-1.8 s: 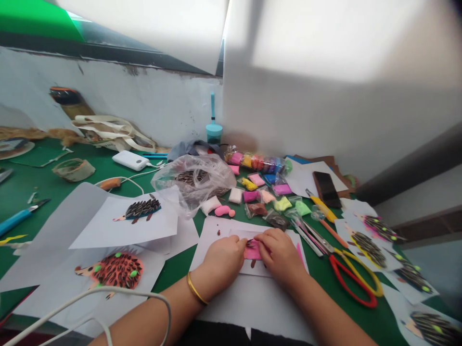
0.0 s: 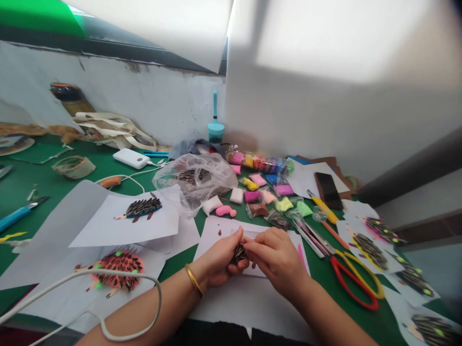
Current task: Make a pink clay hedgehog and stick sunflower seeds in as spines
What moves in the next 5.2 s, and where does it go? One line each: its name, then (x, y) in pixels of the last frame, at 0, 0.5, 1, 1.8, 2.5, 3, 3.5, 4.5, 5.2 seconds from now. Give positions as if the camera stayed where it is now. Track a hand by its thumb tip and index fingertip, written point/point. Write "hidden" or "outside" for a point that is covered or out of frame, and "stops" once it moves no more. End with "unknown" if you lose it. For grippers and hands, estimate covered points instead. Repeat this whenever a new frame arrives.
left hand: (244, 225)/(252, 247) (254, 236)/(255, 255) (256, 242)/(252, 257) (243, 226)/(244, 231) (239, 256)/(248, 251) (241, 258)/(246, 251) (240, 258)/(246, 252) (239, 259)/(248, 252) (260, 259)/(261, 238)
right hand: (251, 249)/(246, 251) (255, 246)/(251, 250) (253, 251)/(250, 254) (262, 249)/(259, 252) (257, 248)/(255, 250) (257, 248)/(255, 249) (258, 248)/(255, 249) (263, 247)/(260, 247) (256, 261)/(250, 257)

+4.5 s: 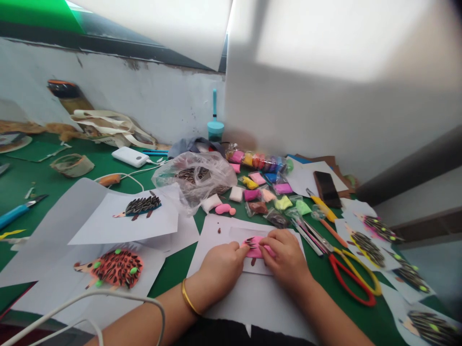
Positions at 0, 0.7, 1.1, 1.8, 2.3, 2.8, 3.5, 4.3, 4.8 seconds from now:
left hand: (238, 257)/(247, 250) (259, 257)/(260, 236) (256, 254)/(255, 253) (245, 245)/(248, 245) (237, 243)/(242, 243) (237, 255)/(247, 252) (241, 258)/(244, 258) stops
right hand: (262, 245)/(259, 245) (255, 259)/(249, 255) (260, 253)/(255, 253) stops

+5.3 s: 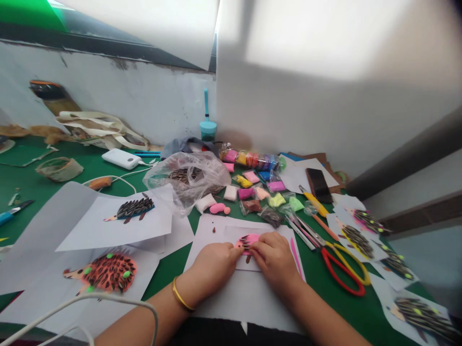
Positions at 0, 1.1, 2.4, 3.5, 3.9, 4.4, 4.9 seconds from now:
left hand: (235, 255)/(239, 255) (240, 233)/(255, 254) (230, 255)/(241, 253) (235, 259)/(238, 261) (236, 257)/(240, 255) (235, 258)/(239, 258) (234, 260)/(237, 262)
right hand: (254, 247)/(251, 250) (247, 271)/(243, 261) (253, 250)/(252, 255) (252, 251)/(253, 255) (257, 253)/(259, 254) (255, 251)/(254, 254) (254, 251)/(253, 255)

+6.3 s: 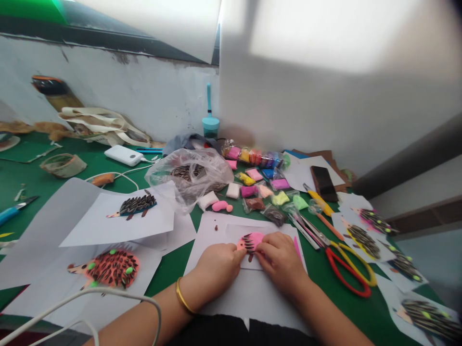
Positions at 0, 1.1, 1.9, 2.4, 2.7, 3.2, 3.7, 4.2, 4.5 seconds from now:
single sunflower seed: hidden hidden hidden hidden (237, 246) (263, 232) (257, 232) stops
left hand: (236, 257)/(240, 258) (237, 257)/(240, 258) (232, 223)/(250, 237) (232, 226)/(249, 243) (238, 234)/(248, 242) (235, 229)/(239, 233) (241, 229)/(244, 232) (233, 242)/(244, 235) (234, 243)/(244, 236)
right hand: (258, 250)/(256, 253) (258, 250)/(257, 253) (262, 249)/(257, 248) (243, 257)/(235, 249) (248, 251)/(240, 250) (267, 233)/(264, 236) (263, 233)/(259, 235) stops

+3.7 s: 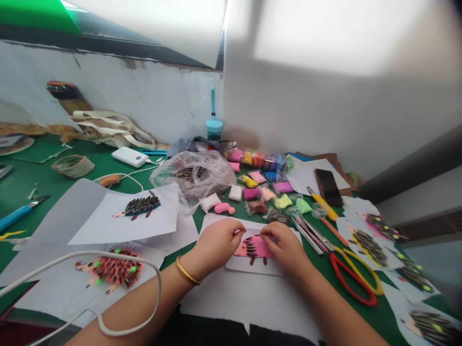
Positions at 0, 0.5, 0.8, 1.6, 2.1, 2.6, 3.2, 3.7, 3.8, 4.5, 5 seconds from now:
left hand: (242, 232)/(246, 234) (235, 245)/(246, 238) (236, 246)/(246, 238) stops
right hand: (265, 236)/(261, 238) (264, 235)/(262, 239) (263, 236)/(262, 239) (262, 237)/(261, 241) (261, 235)/(259, 240) (260, 235)/(258, 240) (259, 235)/(257, 239) (260, 236)/(258, 239) (260, 236)/(258, 239) (260, 236)/(258, 238) (255, 237)/(252, 239)

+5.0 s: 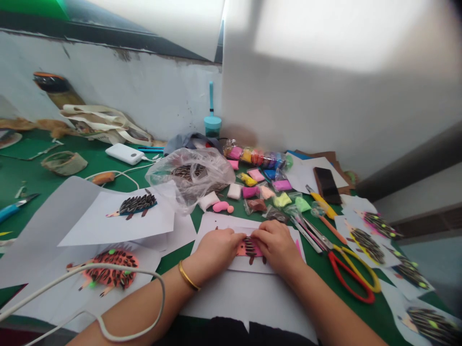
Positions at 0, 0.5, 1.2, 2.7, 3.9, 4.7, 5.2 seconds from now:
pink clay sculpting tool: (298, 248) (298, 248) (298, 248) (298, 248) (272, 245) (285, 248) (274, 249)
right hand: (255, 236)/(251, 238) (257, 236)/(253, 240) (254, 236)/(251, 239) (255, 237)/(252, 239) (281, 251)/(272, 252) (275, 246)/(270, 247) (268, 248)/(261, 248)

